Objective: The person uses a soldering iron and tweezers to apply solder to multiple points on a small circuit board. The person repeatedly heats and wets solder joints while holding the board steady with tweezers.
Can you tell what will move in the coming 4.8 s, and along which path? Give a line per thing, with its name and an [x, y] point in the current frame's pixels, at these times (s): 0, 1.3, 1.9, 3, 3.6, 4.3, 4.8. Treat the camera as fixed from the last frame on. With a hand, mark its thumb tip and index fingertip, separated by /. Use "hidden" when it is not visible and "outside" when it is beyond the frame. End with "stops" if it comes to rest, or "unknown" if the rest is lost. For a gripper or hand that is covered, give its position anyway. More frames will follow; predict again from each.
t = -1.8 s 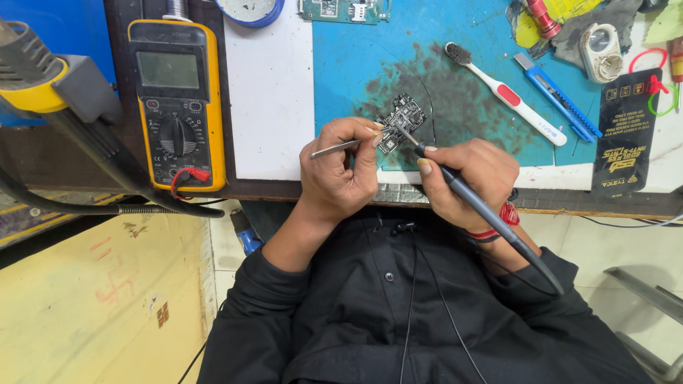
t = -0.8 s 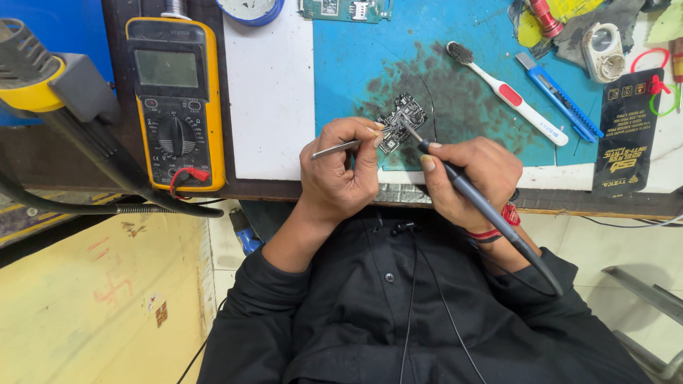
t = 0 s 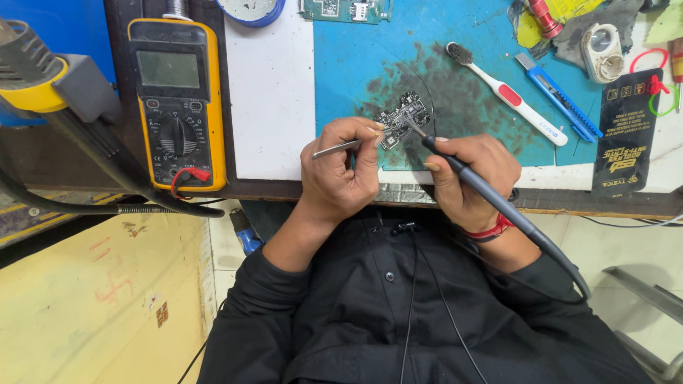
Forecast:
grey soldering iron: [481, 187] [481, 187] [483, 187] [473, 190] [456, 182] [469, 191] [467, 194]
right hand: [423, 157]/[443, 144] [422, 156]/[439, 146] [430, 152]/[442, 147] [436, 144]/[442, 132] [425, 151]/[455, 122] [430, 156]/[437, 150] [429, 157]/[435, 152]

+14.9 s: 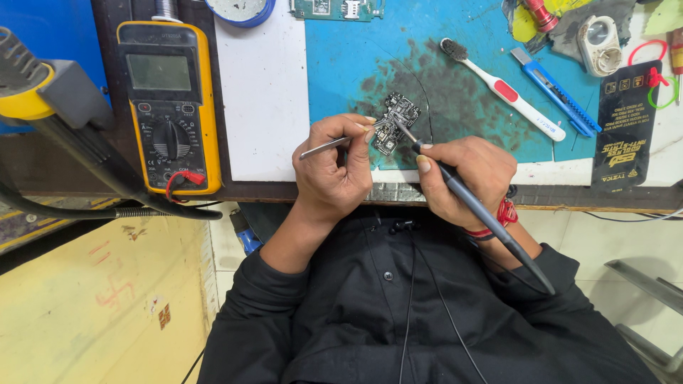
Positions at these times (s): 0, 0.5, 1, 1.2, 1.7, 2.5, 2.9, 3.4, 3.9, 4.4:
grey soldering iron: [460, 191] [473, 188] stops
right hand: [423, 154]/[427, 147] [418, 160]/[439, 145] [413, 160]/[434, 148] [412, 161]/[433, 147] [412, 160]/[433, 147] [411, 160]/[433, 146] [412, 160]/[432, 148] [411, 162]/[432, 149] [415, 158]/[433, 150] [421, 156]/[434, 152]

